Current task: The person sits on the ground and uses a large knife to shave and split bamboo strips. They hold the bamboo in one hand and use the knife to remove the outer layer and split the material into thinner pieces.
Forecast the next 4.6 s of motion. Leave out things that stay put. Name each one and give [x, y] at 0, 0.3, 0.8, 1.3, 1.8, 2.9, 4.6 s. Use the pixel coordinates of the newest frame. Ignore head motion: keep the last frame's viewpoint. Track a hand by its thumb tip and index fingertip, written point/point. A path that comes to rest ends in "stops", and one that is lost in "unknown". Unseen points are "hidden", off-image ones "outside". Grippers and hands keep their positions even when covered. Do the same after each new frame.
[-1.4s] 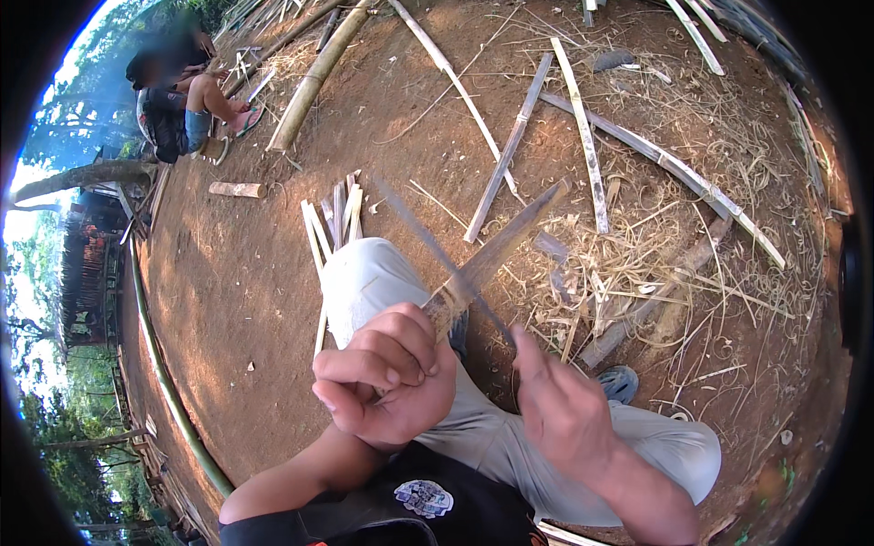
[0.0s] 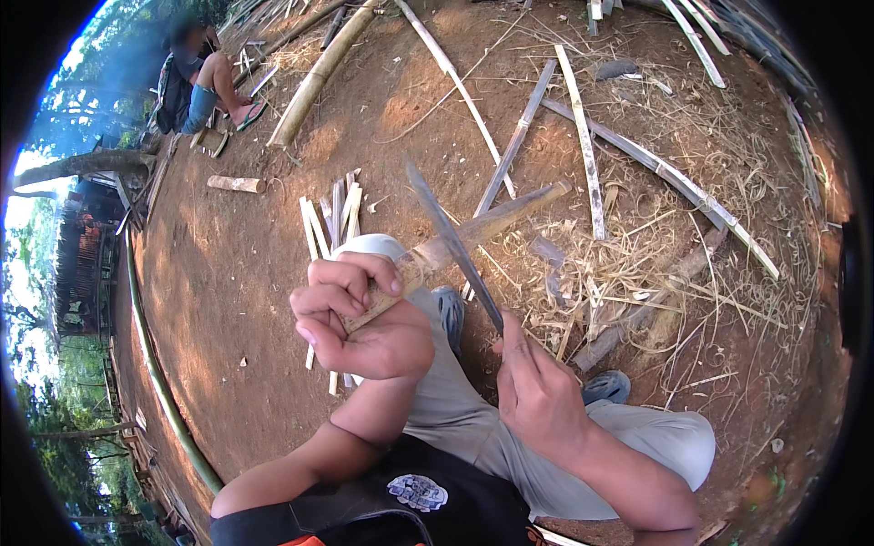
large knife with curved wooden handle: [481, 289] [502, 284] [444, 319] [456, 310] [470, 303] [428, 345] [536, 234]
wide split bamboo strip: [457, 242] [461, 251] [480, 264] [478, 268] [470, 267] [471, 274] [621, 158]
left hand: [294, 330]/[347, 308] [418, 321]/[373, 289] [417, 335]/[406, 329] [422, 333]/[403, 332] [411, 328]/[394, 327] [417, 339]/[398, 340] unknown
right hand: [502, 373]/[506, 315] [523, 364]/[528, 310] [506, 401]/[498, 349] [510, 397]/[492, 353] [519, 372]/[497, 331] [524, 365]/[500, 323] [537, 270]/[550, 266]

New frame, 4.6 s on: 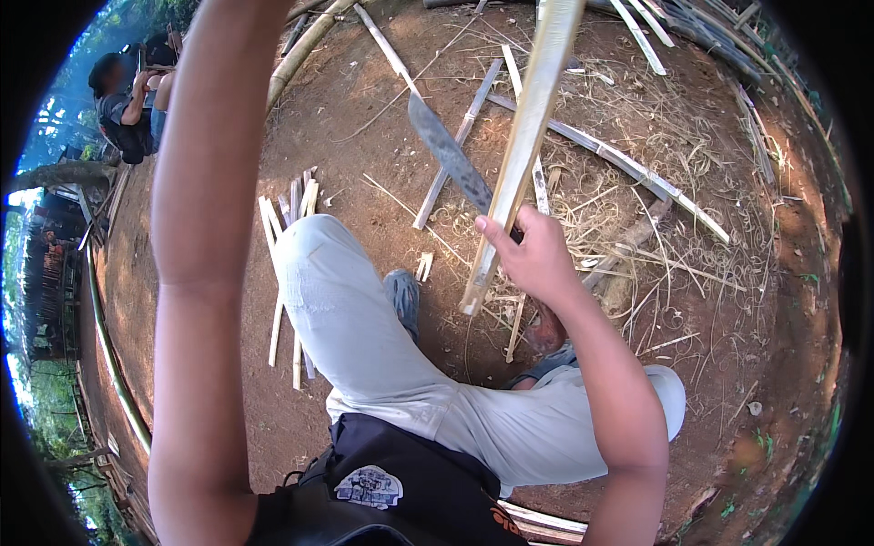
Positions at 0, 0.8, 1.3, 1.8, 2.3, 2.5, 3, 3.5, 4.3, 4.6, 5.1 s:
large knife with curved wooden handle: [478, 194] [637, 131] [629, 134] [587, 143] [625, 134] [520, 235] [496, 257] [551, 179] [576, 189] [592, 161] [742, 200]
wide split bamboo strip: [535, 102] [629, 166] [658, 151] [618, 158] [548, 79] [569, 80] [557, 114] [544, 104] [583, 119] [582, 114] [664, 193]
left hand: outside [483, 229]/[505, 249] [479, 213]/[478, 219] [516, 244]/[534, 266] [498, 164]/[520, 182] [497, 185]/[520, 211] [489, 223]/[515, 264] [487, 215]/[509, 252] [512, 247]/[513, 269] [504, 257]/[506, 278] [488, 322]/[483, 339]
right hand: [481, 223]/[494, 224] [642, 138]/[636, 173] [634, 142]/[625, 169] [599, 153]/[588, 181] [611, 194]/[616, 181] [553, 232]/[563, 224] [533, 241]/[543, 244] [575, 217]/[580, 222] [612, 214]/[617, 215] [619, 200]/[621, 208] [704, 198]/[706, 206]

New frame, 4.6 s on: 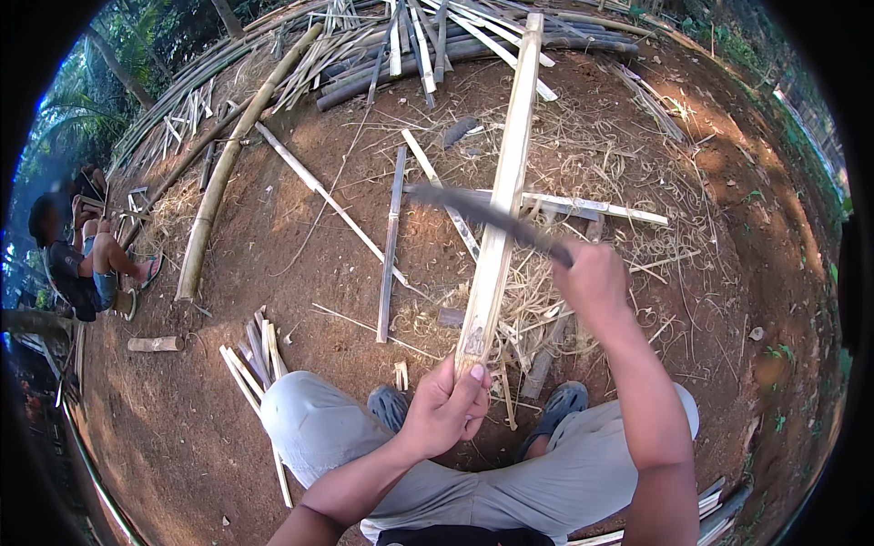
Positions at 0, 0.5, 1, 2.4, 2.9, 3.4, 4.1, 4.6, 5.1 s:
large knife with curved wooden handle: [526, 233] [669, 190] [639, 188] [482, 327] [523, 254] [538, 239] [558, 216] [501, 288] [527, 260]
wide split bamboo strip: [505, 198] [601, 237] [554, 215] [523, 210] [517, 225] [538, 225] [535, 275] [529, 254] [508, 280]
left hand: [480, 362]/[488, 377] [487, 421]/[489, 435] [478, 408]/[485, 420] [503, 327]/[503, 335] [508, 343]/[499, 350] [512, 328]/[515, 320] [520, 384]/[504, 385] [517, 338]/[510, 319] [502, 309]/[522, 334]
right hand: [563, 259]/[566, 265] [634, 208]/[638, 213] [593, 193]/[588, 204] [521, 311]/[522, 300] [578, 240]/[574, 236] [577, 268]/[572, 264] [593, 244]/[591, 244] [538, 307]/[537, 297] [506, 311]/[509, 333]

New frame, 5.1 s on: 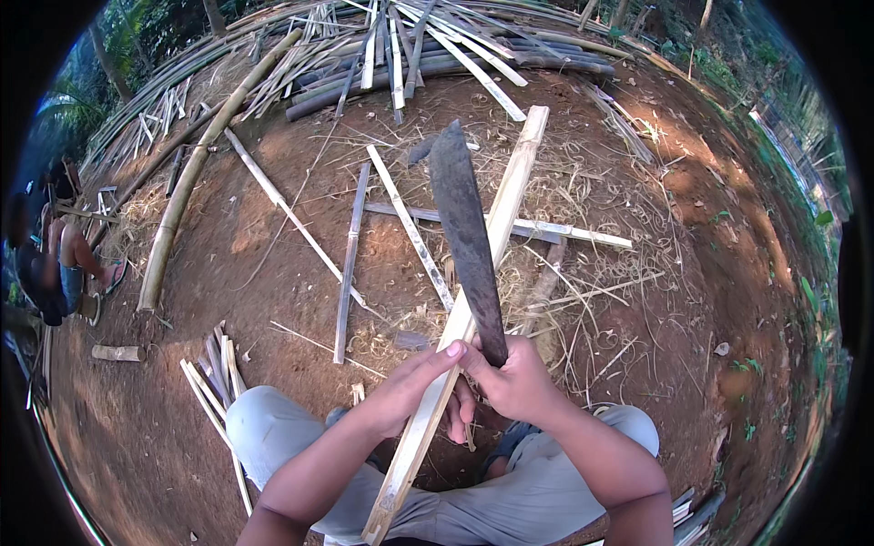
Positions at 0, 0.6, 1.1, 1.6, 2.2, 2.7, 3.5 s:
large knife with curved wooden handle: [482, 293] [444, 340] [505, 245] [454, 347] [482, 282] [480, 321] [621, 237]
wide split bamboo strip: [462, 314] [457, 285] [475, 325] [465, 303] [458, 310] [479, 301] [512, 313]
left hand: [454, 344]/[475, 366] [444, 351]/[455, 367] [463, 391]/[460, 392] [453, 375]/[447, 379] [450, 377]/[441, 387] [453, 401]/[440, 413] [471, 414]/[474, 404]
right hand: [459, 346]/[462, 367] [475, 348]/[494, 347] [516, 298]/[521, 303] [489, 323]/[502, 320] [519, 302]/[522, 306] [536, 285]/[538, 286] [577, 250]/[579, 268]

